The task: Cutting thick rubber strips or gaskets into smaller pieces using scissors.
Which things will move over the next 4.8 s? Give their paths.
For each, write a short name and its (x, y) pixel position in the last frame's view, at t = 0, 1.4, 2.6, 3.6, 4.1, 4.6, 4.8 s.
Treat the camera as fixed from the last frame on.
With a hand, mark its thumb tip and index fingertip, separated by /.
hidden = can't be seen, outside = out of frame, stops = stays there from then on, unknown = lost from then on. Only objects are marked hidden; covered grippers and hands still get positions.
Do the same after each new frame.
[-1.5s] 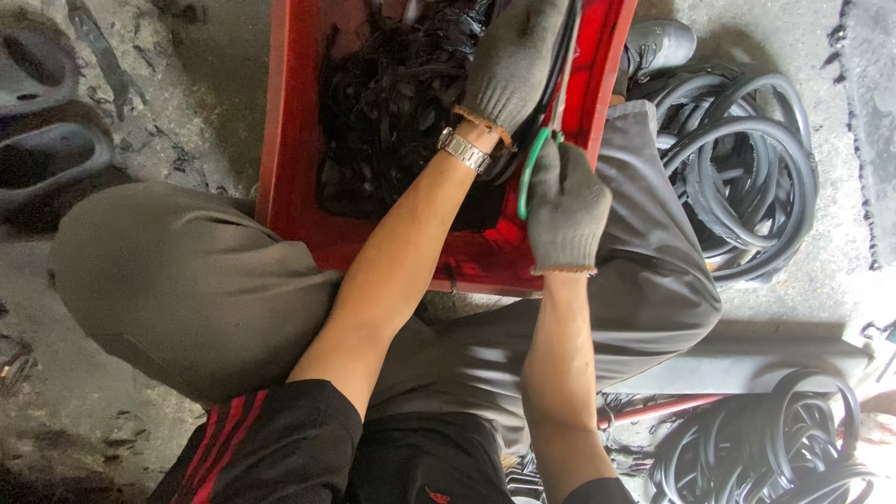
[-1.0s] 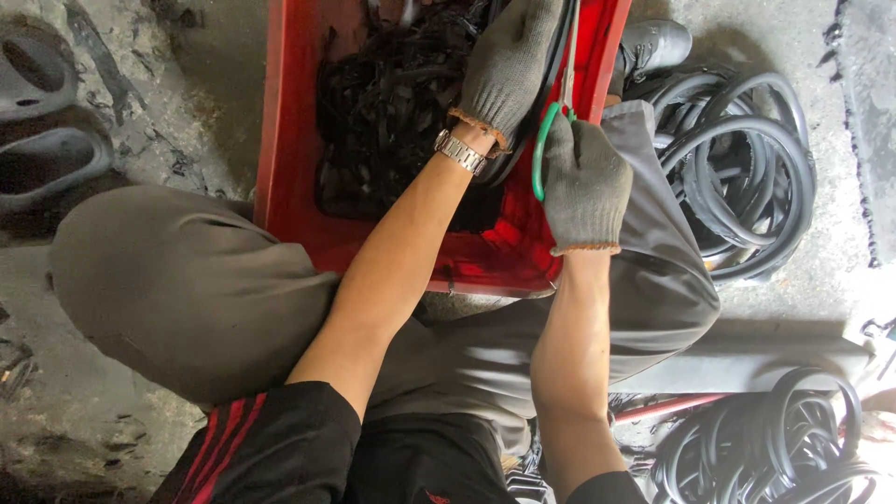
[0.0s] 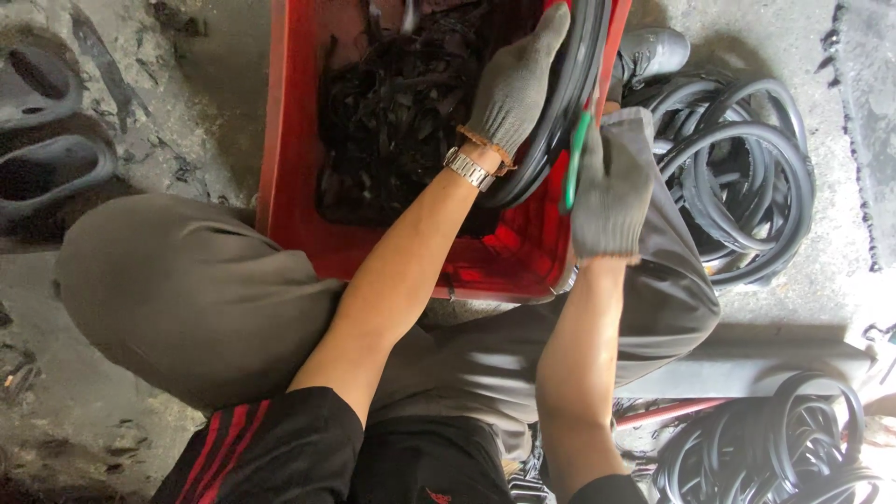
green-handled scissors: (587, 112) (583, 155) (506, 228) stops
black rubber ring gasket: (567, 91) (558, 118) (687, 155) (652, 94) (720, 74) outside outside
left hand: (561, 21)/(565, 66) (572, 35)/(581, 58) outside/(763, 77) outside outside (785, 83)/outside (722, 90)/(654, 96)
right hand: (593, 133)/(584, 151) (567, 168)/(575, 166) (593, 111)/(549, 98) (676, 184)/(692, 159) (726, 184)/(726, 163) (781, 248)/(751, 170) (811, 250)/(734, 224)

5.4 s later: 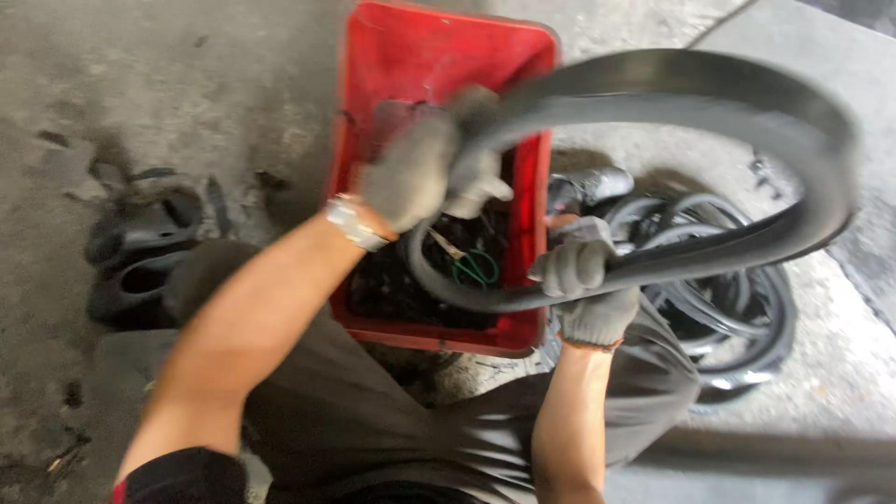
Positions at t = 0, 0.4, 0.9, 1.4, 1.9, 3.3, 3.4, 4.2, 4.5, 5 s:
green-handled scissors: (465, 260) (465, 260) (490, 216) (533, 189) (529, 216) (599, 232) (583, 244) (668, 192) (691, 143) (700, 112)
black rubber ring gasket: (630, 175) (494, 140) (435, 140) (496, 60) (504, 102) (469, 172) (469, 174) (499, 149) (508, 161) (533, 175)
left hand: (475, 120)/(477, 163) (450, 73)/(418, 89) outside/(483, 62) outside outside (489, 68)/(485, 97) (487, 77)/(492, 100) (522, 87)/(517, 104) (519, 83)/(515, 121) (554, 89)/(519, 111)
right hand: (643, 262)/(597, 290) (585, 208)/(555, 214) (509, 210)/(515, 195) (559, 183)/(562, 172) (587, 172)/(600, 167) (596, 213)/(638, 209) (583, 238)/(617, 222) (648, 205)/(670, 200) (668, 164)/(688, 160) (650, 164)/(676, 146)

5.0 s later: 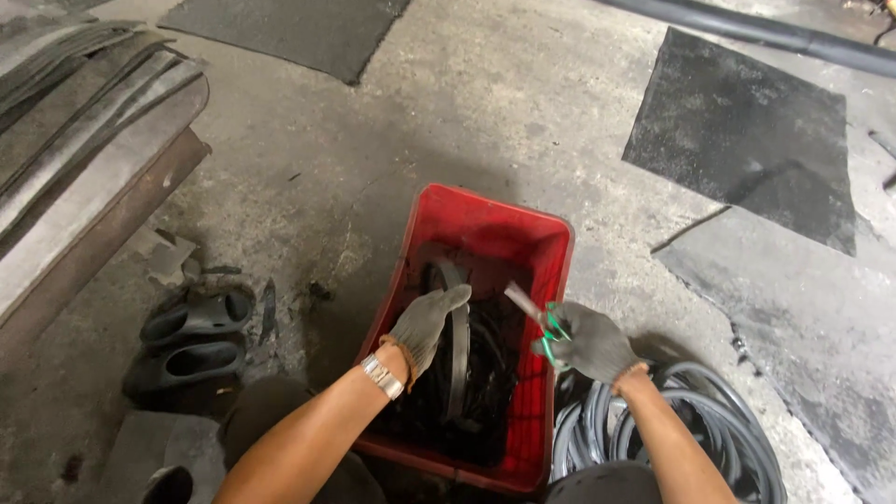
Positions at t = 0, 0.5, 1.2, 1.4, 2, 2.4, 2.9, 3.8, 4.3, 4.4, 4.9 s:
green-handled scissors: (542, 321) (493, 336) (502, 286) (501, 280) (562, 308) (631, 398) (495, 263) (477, 311) (473, 329) (481, 330) (499, 301)
black rubber ring gasket: (455, 343) (461, 342) (450, 320) (452, 318) (422, 333) (422, 334) (442, 332) (440, 319) (443, 318) stops
left hand: (466, 291)/(455, 297) (487, 297)/(489, 320) (448, 252)/(453, 251) (460, 248)/(459, 250) (447, 271)/(440, 273) (437, 301)/(425, 313) (456, 323)/(430, 330) (455, 304)/(437, 318) (456, 305)/(438, 317) (459, 303)/(439, 315) (458, 272)/(463, 278)
right hand: (533, 348)/(554, 339) (484, 358)/(497, 340) (505, 301)/(515, 276) (506, 296)/(520, 280) (583, 326)/(590, 291) (633, 419)/(640, 385) (507, 276)/(512, 254) (462, 320)/(464, 323) (453, 339)/(470, 340) (463, 335)/(477, 336) (488, 306)/(488, 308)

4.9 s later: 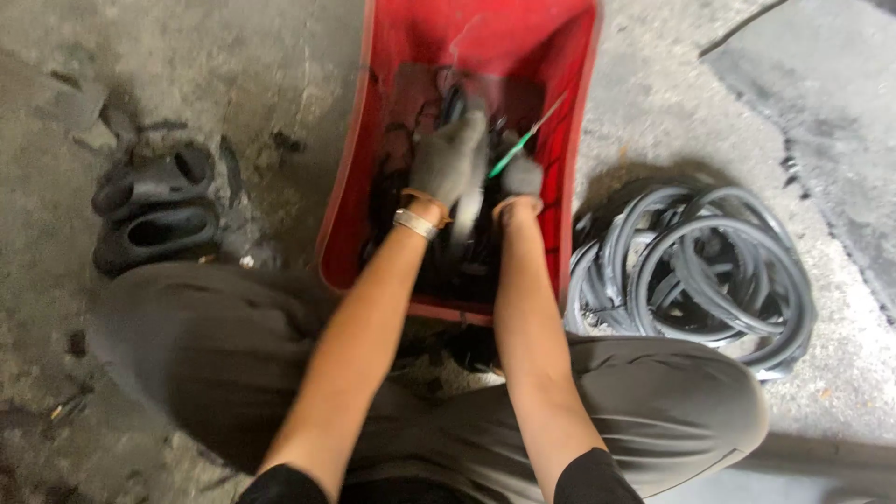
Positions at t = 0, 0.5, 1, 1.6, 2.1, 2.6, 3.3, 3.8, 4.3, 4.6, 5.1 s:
green-handled scissors: (524, 140) (580, 140) (587, 149) (537, 158) (543, 265) (506, 275) (502, 273) (505, 269) (507, 267) (510, 265) (495, 253)
black rubber ring gasket: (466, 182) (501, 188) (505, 195) (491, 174) (500, 172) (482, 182) (488, 204) (497, 207) (496, 208) (504, 203) (493, 199)
left hand: (475, 119)/(482, 124) (550, 227)/(538, 210) (577, 183)/(545, 197) (483, 103)/(523, 111) (476, 108)/(504, 96) (453, 126)/(464, 133) (471, 148)/(486, 160) (461, 189)/(472, 197) (454, 204)/(463, 211) (456, 207)/(463, 213) (493, 164)/(496, 171)
right hand: (509, 148)/(508, 150) (572, 159)/(549, 151) (566, 156)/(544, 152) (520, 161)/(523, 162) (532, 277)/(542, 272) (492, 293)/(515, 287) (488, 288)/(508, 284) (491, 285)/(507, 284) (498, 282)/(516, 269) (499, 281)/(524, 263) (483, 269)/(508, 252)

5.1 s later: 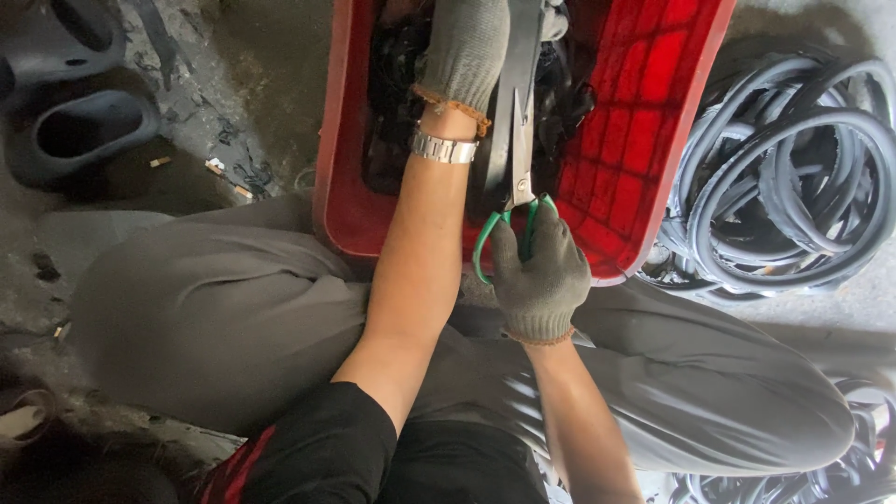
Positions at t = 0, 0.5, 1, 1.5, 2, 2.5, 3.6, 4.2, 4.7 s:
green-handled scissors: (521, 197) (538, 193) (543, 190) (557, 191) (536, 193) (544, 193) (549, 179) (553, 205) (549, 187)
black rubber ring gasket: (514, 84) (535, 90) (534, 89) (549, 82) (543, 73) (555, 75) (549, 75) (561, 75) (566, 64)
left hand: (520, 24)/(522, 34) (527, 24)/(526, 32) (525, 24)/(533, 4) (543, 17)/(570, 46) (528, 11)/(529, 0) outside outside/(557, 4) outside/(560, 30) outside/(583, 11)
right hand: (500, 221)/(540, 198) (515, 218)/(545, 201) (524, 212)/(543, 203) (540, 211)/(557, 203) (513, 216)/(546, 205) (521, 214)/(546, 211) (532, 202)/(552, 192) (535, 226)/(562, 208) (524, 208)/(555, 199)

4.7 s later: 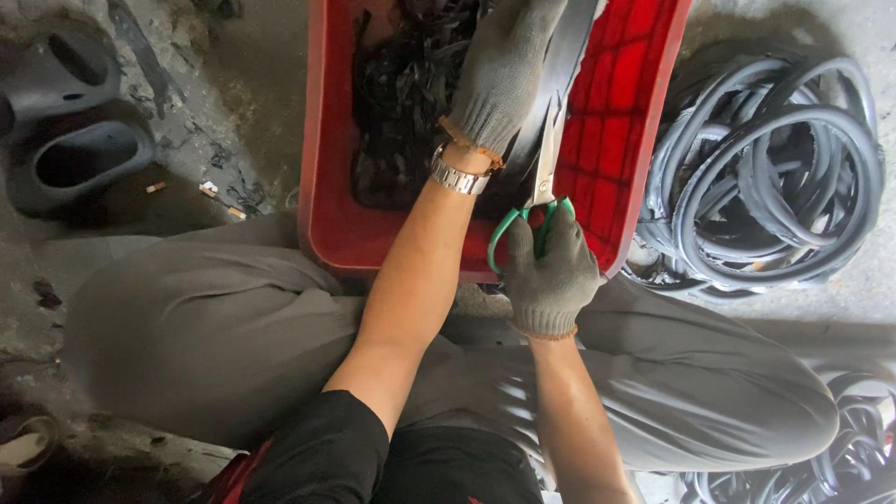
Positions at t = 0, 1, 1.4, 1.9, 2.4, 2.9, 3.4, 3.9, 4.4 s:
green-handled scissors: (540, 197) (546, 190) (546, 190) (532, 201) (537, 197) (539, 192) (546, 189) (557, 182) (549, 199)
black rubber ring gasket: (552, 77) (552, 83) (551, 84) (537, 77) (554, 79) (548, 80) (550, 86) (552, 99) (539, 88)
left hand: (546, 0)/(566, 24) (554, 9)/(573, 15) (547, 16)/outside (513, 18)/(535, 29) outside/(567, 37) (546, 28)/outside (552, 21)/outside (560, 27)/(569, 5) (540, 17)/outside
right hand: (516, 219)/(547, 209) (524, 209)/(545, 208) (526, 208)/(545, 207) (509, 219)/(547, 203) (509, 218)/(545, 211) (514, 212)/(539, 215) (525, 207)/(544, 206) (540, 203)/(556, 197) (535, 219)/(551, 210)

